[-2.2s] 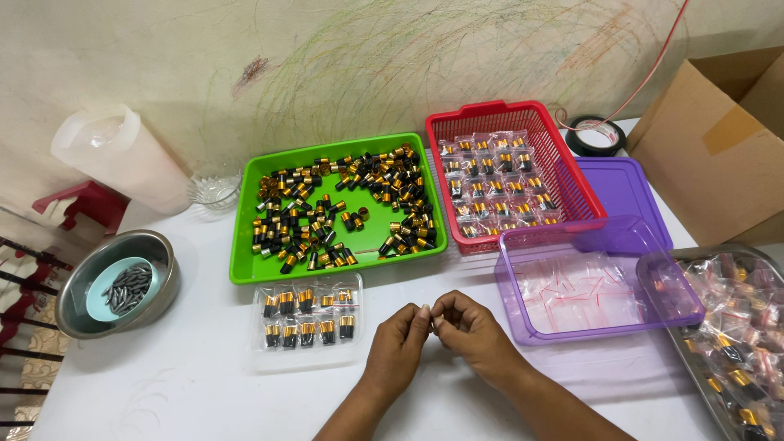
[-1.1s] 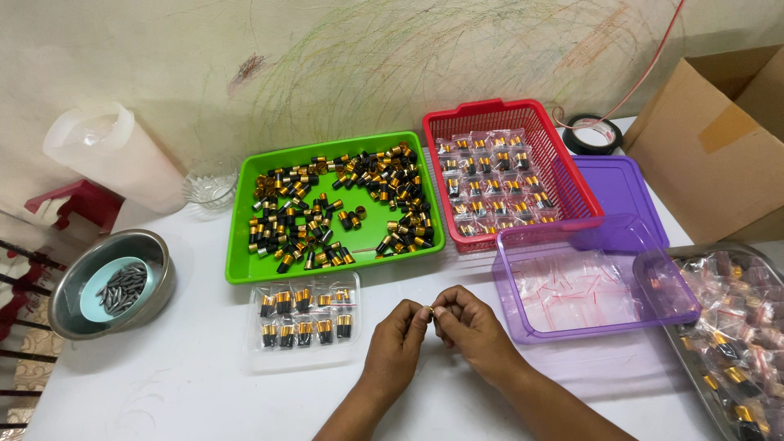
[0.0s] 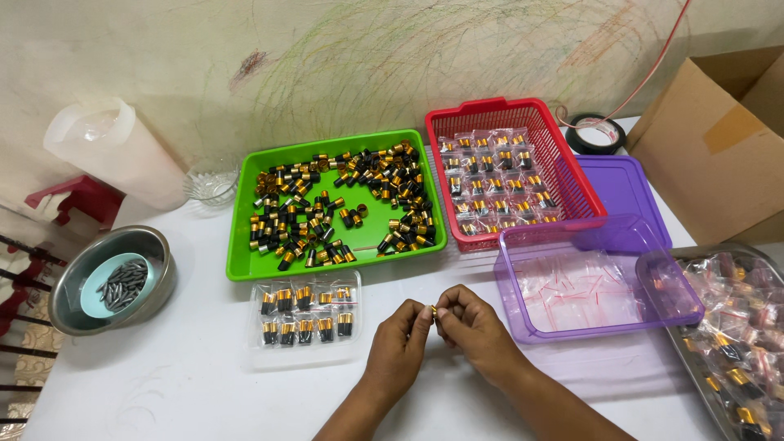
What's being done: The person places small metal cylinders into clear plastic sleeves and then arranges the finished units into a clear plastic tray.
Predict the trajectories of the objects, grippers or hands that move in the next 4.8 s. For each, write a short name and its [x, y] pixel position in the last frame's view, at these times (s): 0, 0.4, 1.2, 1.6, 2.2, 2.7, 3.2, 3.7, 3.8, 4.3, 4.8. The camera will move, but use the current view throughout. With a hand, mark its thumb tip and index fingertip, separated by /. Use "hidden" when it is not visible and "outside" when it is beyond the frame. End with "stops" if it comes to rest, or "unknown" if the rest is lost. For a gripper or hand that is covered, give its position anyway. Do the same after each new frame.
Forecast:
right hand: [438, 312]/[439, 314] [437, 317]/[438, 313] [437, 317]/[440, 315] [439, 319]/[439, 317] [438, 312]/[440, 312] [438, 315]/[439, 312] [435, 319]/[431, 316] [436, 318]/[432, 316] [434, 323]/[435, 318] [438, 318]/[422, 314] [431, 329]/[426, 317]

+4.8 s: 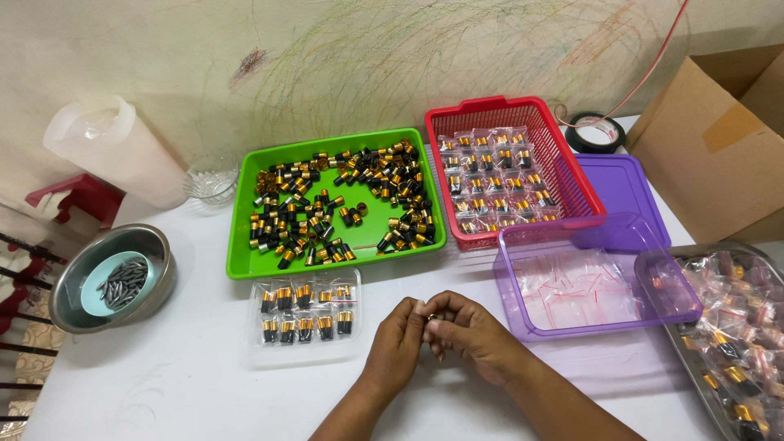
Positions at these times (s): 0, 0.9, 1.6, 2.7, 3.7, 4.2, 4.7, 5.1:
black and gold metal cylinder: [431, 317] hidden hidden hidden [435, 310] [439, 311] [443, 300] [441, 307]
left hand: [425, 303]/[426, 331] [412, 300]/[414, 306] [413, 301]/[415, 306] [416, 302]/[416, 308] [415, 302]/[417, 309] [435, 326]/[439, 299] [421, 314]/[421, 311] [421, 315]/[414, 311]
right hand: [429, 327]/[424, 315] [432, 310]/[438, 318] [431, 313]/[428, 315] [429, 316]/[423, 312] [439, 299]/[436, 311] [446, 302]/[440, 301] [435, 309]/[433, 298] [433, 313]/[430, 305]

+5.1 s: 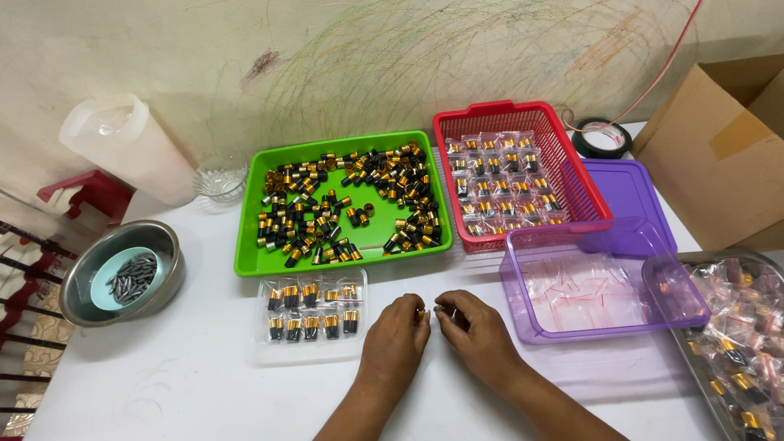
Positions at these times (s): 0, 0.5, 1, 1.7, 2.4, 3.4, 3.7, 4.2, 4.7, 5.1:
black and gold metal cylinder: [447, 310] [447, 313] [434, 320] stops
small clear plastic sleeve: hidden hidden hidden hidden hidden hidden [588, 246] [445, 296] [430, 293] [434, 309]
left hand: [427, 317]/[420, 313] [429, 316]/[426, 290] [440, 342]/[426, 314] [436, 340]/[430, 309] [438, 340]/[423, 301] [439, 343]/[423, 299] [443, 342]/[421, 293] [404, 304]/[398, 268] [409, 310]/[394, 272] [424, 316]/[406, 275]
right hand: [440, 316]/[436, 307] [439, 318]/[436, 310] [450, 322]/[435, 304] [448, 328]/[433, 302] [502, 358]/[489, 347] [597, 279]/[608, 288] [604, 246]/[598, 247] [474, 299]/[472, 294] [450, 291]/[448, 300] [445, 296]/[454, 317]

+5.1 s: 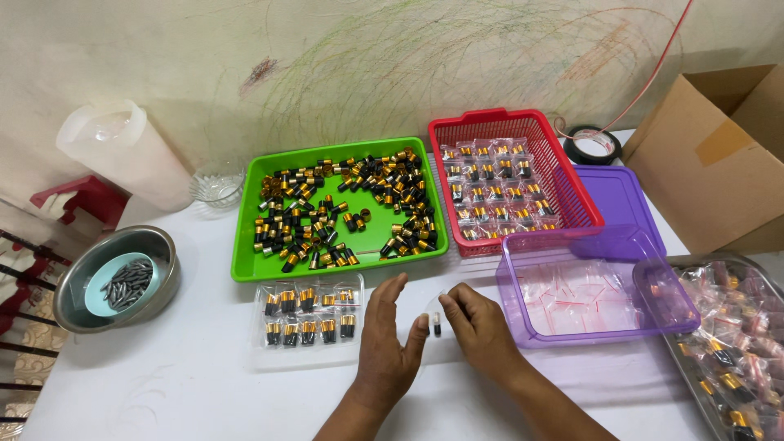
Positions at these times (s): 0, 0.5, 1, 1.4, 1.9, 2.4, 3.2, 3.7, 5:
black and gold metal cylinder: [436, 325] [436, 325] [436, 325] [436, 325] [436, 325] [436, 325] [436, 325] [436, 325] [443, 295]
small clear plastic sleeve: [432, 311] [433, 327] [427, 322] [427, 333] [427, 341] [418, 328] [403, 307] [403, 310] [410, 309]
left hand: [422, 318]/[405, 277] [449, 343]/[444, 302] [432, 327]/[429, 315] [435, 340]/[437, 326] [431, 351]/[425, 350] [439, 332]/[435, 311] [420, 309]/[404, 300] [422, 310]/[405, 298] [427, 315]/[411, 297]
right hand: [443, 299]/[452, 319] [432, 313]/[436, 331] [437, 319]/[440, 311] [421, 341]/[432, 348] [421, 352]/[429, 366] [433, 321]/[410, 335] [470, 289]/[446, 296] [443, 313]/[435, 305] [451, 303]/[445, 290]

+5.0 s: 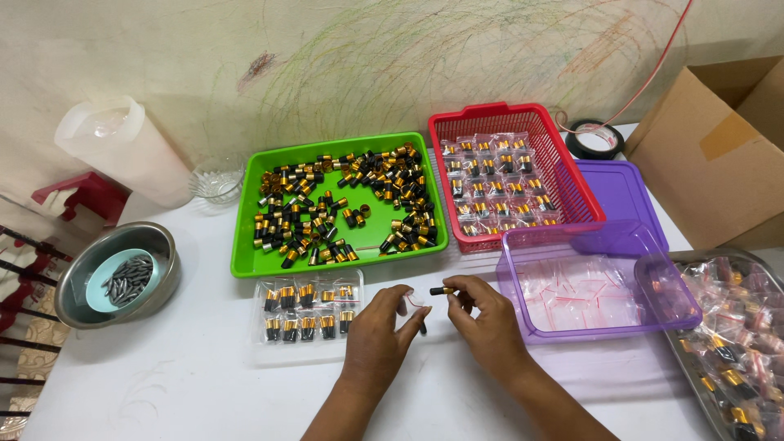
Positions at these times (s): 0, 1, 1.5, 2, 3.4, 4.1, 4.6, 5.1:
black and gold metal cylinder: [442, 290] [412, 317] [414, 318] hidden [398, 316] [409, 321] stops
black and gold metal cylinder: [423, 327] [423, 327] [423, 327] [423, 327] [444, 289] [417, 322] [420, 324] [423, 324]
small clear plastic sleeve: [409, 305] [419, 311] [421, 312] [409, 308] [404, 310] [417, 315] [419, 316] [423, 317]
left hand: [426, 311]/[411, 292] [428, 317]/[421, 300] [428, 318]/[423, 300] [423, 310]/[412, 294] [427, 311]/[414, 294] [434, 320]/[426, 302] [435, 322]/[430, 307] [438, 324]/[432, 311]
right hand: [451, 299]/[444, 285] [438, 309]/[433, 306] [439, 315]/[421, 310] [443, 306]/[423, 297] [450, 293]/[447, 284] [435, 309]/[427, 299] stops

